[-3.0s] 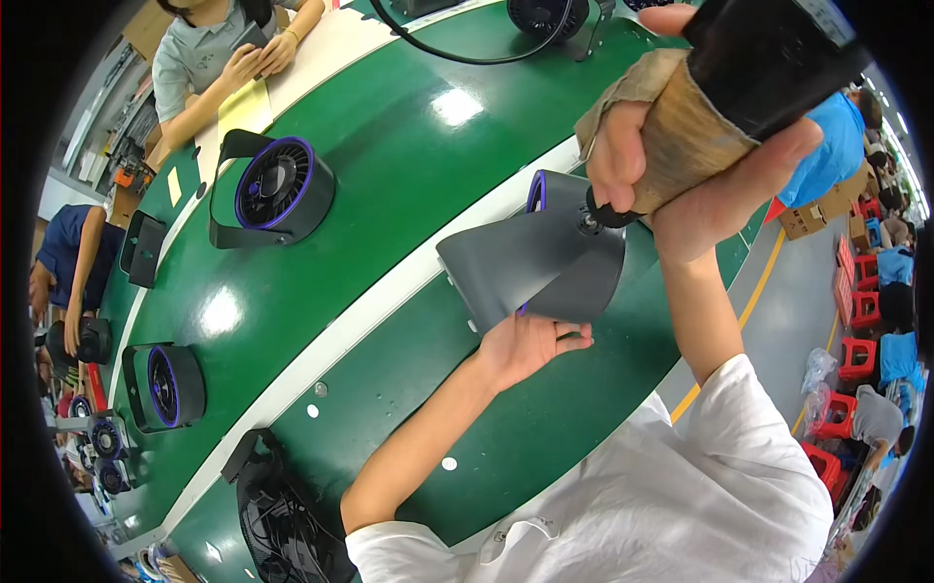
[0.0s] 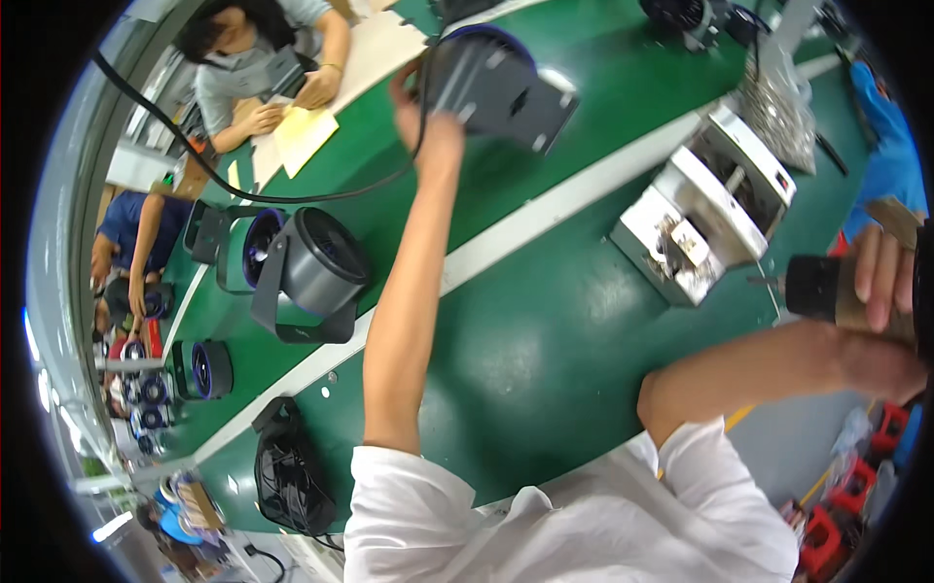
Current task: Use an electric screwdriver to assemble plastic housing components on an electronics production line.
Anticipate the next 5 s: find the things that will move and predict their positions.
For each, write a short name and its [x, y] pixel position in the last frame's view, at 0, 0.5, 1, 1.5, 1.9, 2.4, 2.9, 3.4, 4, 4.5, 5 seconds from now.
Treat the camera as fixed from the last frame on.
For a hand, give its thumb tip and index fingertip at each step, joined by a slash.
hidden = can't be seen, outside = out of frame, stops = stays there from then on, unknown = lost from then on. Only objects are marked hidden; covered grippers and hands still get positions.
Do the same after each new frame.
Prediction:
black electric screwdriver with taped grip: [861, 291] [779, 233] [735, 266] [563, 311] [433, 394] [504, 429] [748, 231] [744, 205] [693, 236] [740, 235] [751, 283]
grey fan with purple rim and bracket: [493, 87] [442, 399] [450, 393] [454, 393] [453, 389] [463, 396] [520, 335] [546, 323] [557, 321] [466, 213] [363, 220]
left hand: [457, 82]/[421, 63] [497, 348]/[494, 315] [511, 352]/[516, 310] [512, 355]/[520, 316] [509, 363]/[514, 324] [504, 357]/[510, 295] [497, 316]/[563, 359] [524, 315]/[586, 360] [535, 311]/[593, 351] [431, 212]/[415, 188] [481, 114]/[497, 84]

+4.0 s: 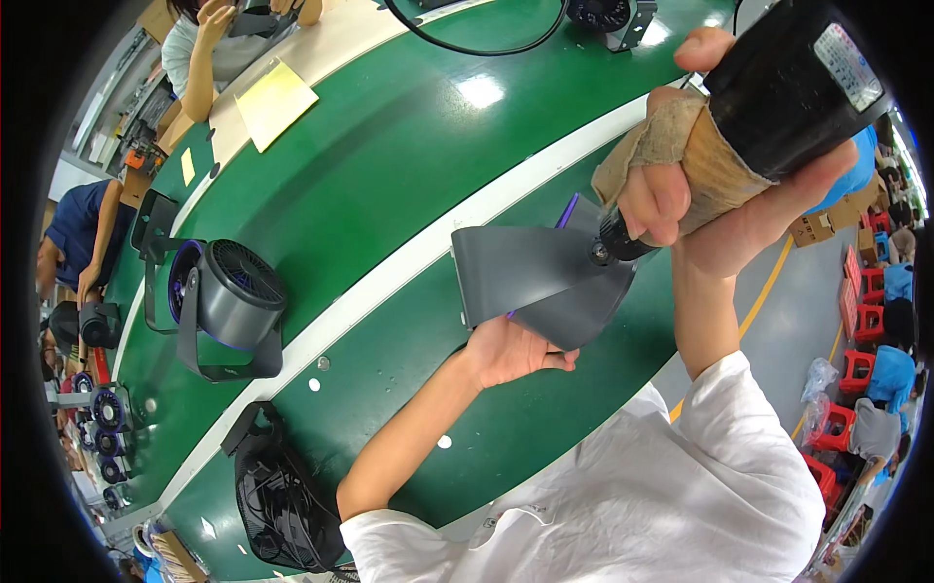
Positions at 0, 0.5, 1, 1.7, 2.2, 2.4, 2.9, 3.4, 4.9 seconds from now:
black electric screwdriver with taped grip: [737, 138] [721, 176] [725, 227] [731, 228] [761, 245] [765, 252] [801, 164] [753, 121] [700, 73]
grey fan with purple rim and bracket: [546, 277] [429, 176] [325, 194] stops
grey fan with purple rim and bracket: [610, 19] [610, 19] [610, 19] [587, 10] [534, 38] [542, 145] [564, 239] [581, 234] [597, 208]
left hand: [515, 272]/[582, 307] [397, 176]/[375, 155] [458, 65]/[475, 37] outside [513, 16]/outside [525, 139]/[532, 85] [547, 236]/[581, 195] [568, 237]/[594, 185] [577, 210]/[610, 155]
right hand: [868, 196]/[662, 38] [760, 187]/[690, 134] [689, 233]/[715, 198] [700, 237]/[717, 199] [718, 239]/[754, 211] [731, 240]/[766, 217] [761, 139]/[796, 114] [708, 108]/[738, 71] [658, 77]/[667, 20]

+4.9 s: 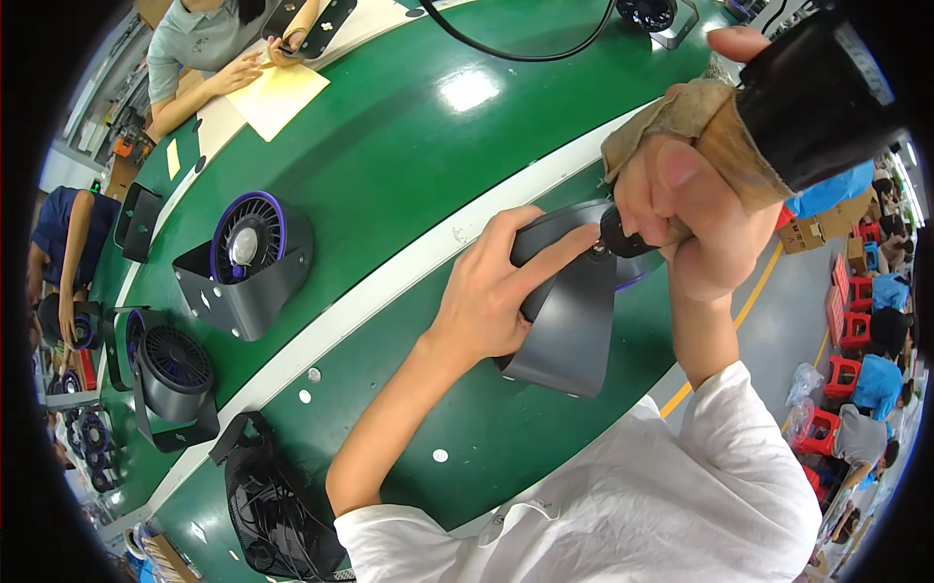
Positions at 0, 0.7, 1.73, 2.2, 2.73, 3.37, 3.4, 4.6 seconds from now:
black electric screwdriver with taped grip: [752, 146] [770, 159] [772, 126] [773, 215] [747, 212] [738, 233] [740, 234] [776, 148]
grey fan with purple rim and bracket: [569, 294] [594, 279] [579, 258] [507, 167] [391, 143] stops
grey fan with purple rim and bracket: [654, 15] [654, 15] [654, 15] [654, 15] [654, 15] [645, 12] [645, 13] [620, 276]
left hand: [545, 292]/[591, 235] [534, 267]/[584, 289] [549, 259]/[608, 295] [448, 160]/[451, 163] [546, 11]/outside [639, 0]/outside [638, 0]/outside [608, 273]/[634, 235]
right hand: [680, 153]/[702, 40] [738, 143]/[770, 114] [708, 145]/[714, 53] [742, 216]/[751, 165] [726, 231]/[733, 205] [710, 255]/[721, 234] [711, 254]/[722, 233] [738, 134]/[765, 104]

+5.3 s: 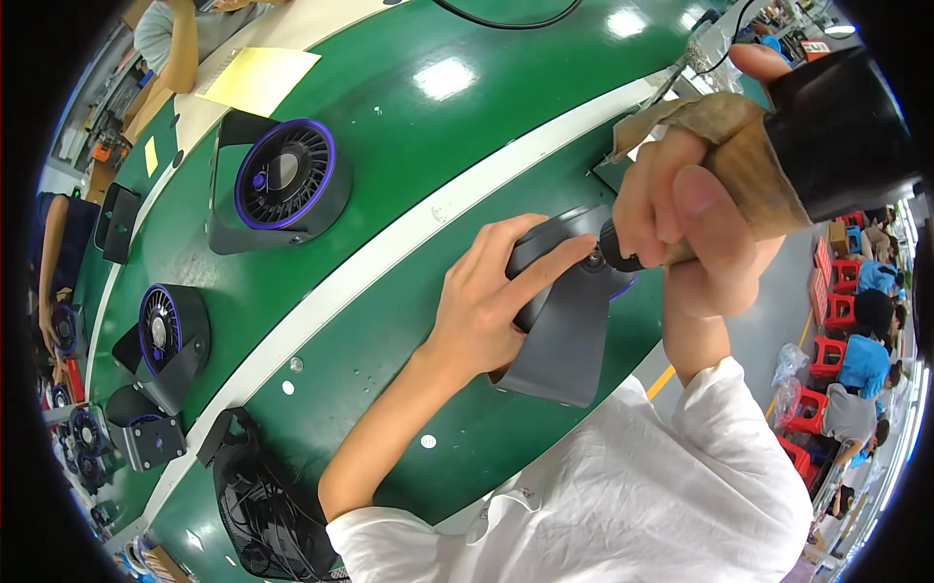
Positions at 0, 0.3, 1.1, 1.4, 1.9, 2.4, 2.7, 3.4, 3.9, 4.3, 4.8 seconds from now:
black electric screwdriver with taped grip: [766, 168] [767, 168] [723, 108] [770, 108] [676, 48] [703, 84] [561, 102] [584, 103] [581, 85] [583, 90] [575, 95]
grey fan with purple rim and bracket: [566, 302] [569, 299] [562, 220] [578, 215] [576, 213] [500, 159] [369, 125] [365, 83] stops
left hand: [555, 294]/[586, 238] [547, 294]/[590, 237] [521, 236]/[577, 264] [536, 241]/[585, 271] [532, 234]/[576, 256] [430, 178]/[435, 164] [376, 129]/[366, 118] [473, 198]/[444, 188] [528, 133]/[529, 123] [526, 137]/[530, 129] [511, 129]/[529, 133]
right hand: [719, 150]/[734, 24] [680, 184]/[707, 36] [680, 111]/[697, 84] [733, 92]/[725, 43] [647, 110]/[658, 49] [686, 114]/[691, 63] [557, 135]/[540, 86] [575, 150]/[519, 124] [556, 117]/[536, 110] [549, 116]/[537, 113] [542, 116]/[534, 113]

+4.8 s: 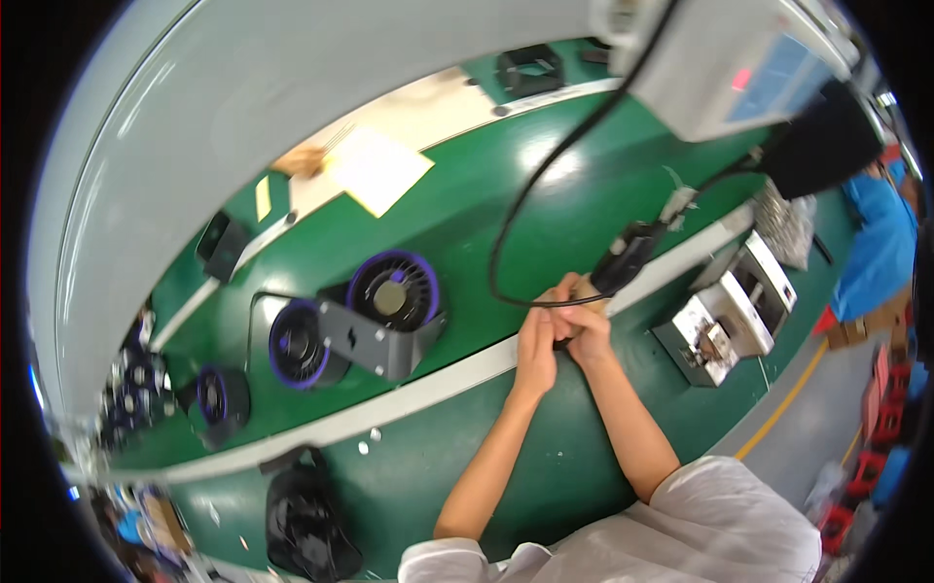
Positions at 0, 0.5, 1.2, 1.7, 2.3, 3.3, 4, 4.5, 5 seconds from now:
black electric screwdriver with taped grip: [610, 274] [590, 283] [594, 278] [601, 284] [609, 286] [602, 286] stops
left hand: [539, 307]/[560, 307] [528, 315]/[546, 320] [528, 306]/[546, 296] [529, 306]/[553, 306] [539, 307]/[563, 303] [532, 313]/[553, 306] [532, 312]/[553, 310] [528, 308]/[548, 317] [528, 308]/[547, 320]
right hand: [567, 304]/[565, 293] [551, 316]/[547, 309] [550, 317]/[541, 307] [557, 321]/[543, 309] [564, 323]/[550, 309] [556, 325]/[542, 313] stops

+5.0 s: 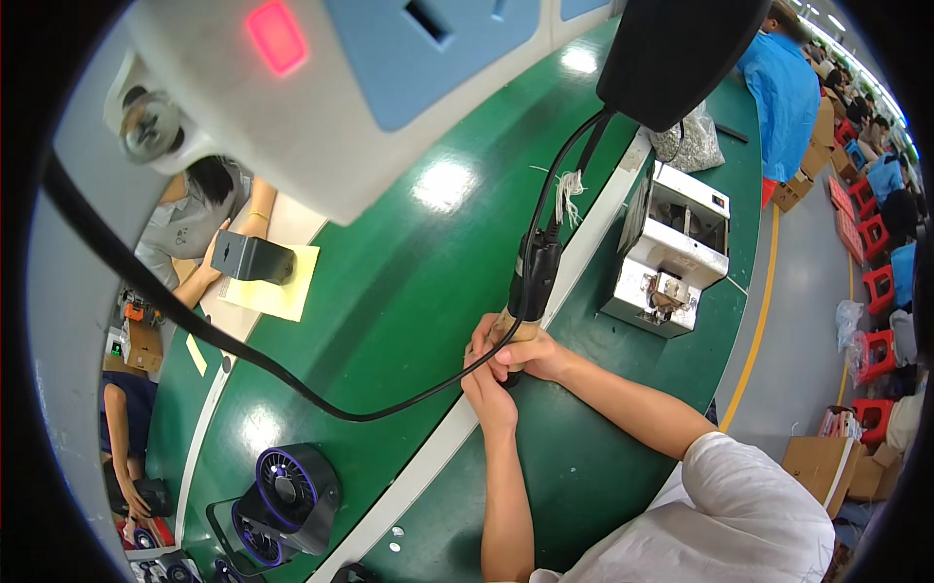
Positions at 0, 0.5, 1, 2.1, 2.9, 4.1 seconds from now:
left hand: [470, 348]/[496, 349] [472, 348]/[499, 350] [472, 352]/[492, 333] [471, 351]/[489, 331] [474, 353]/[492, 338] [476, 347]/[493, 325]

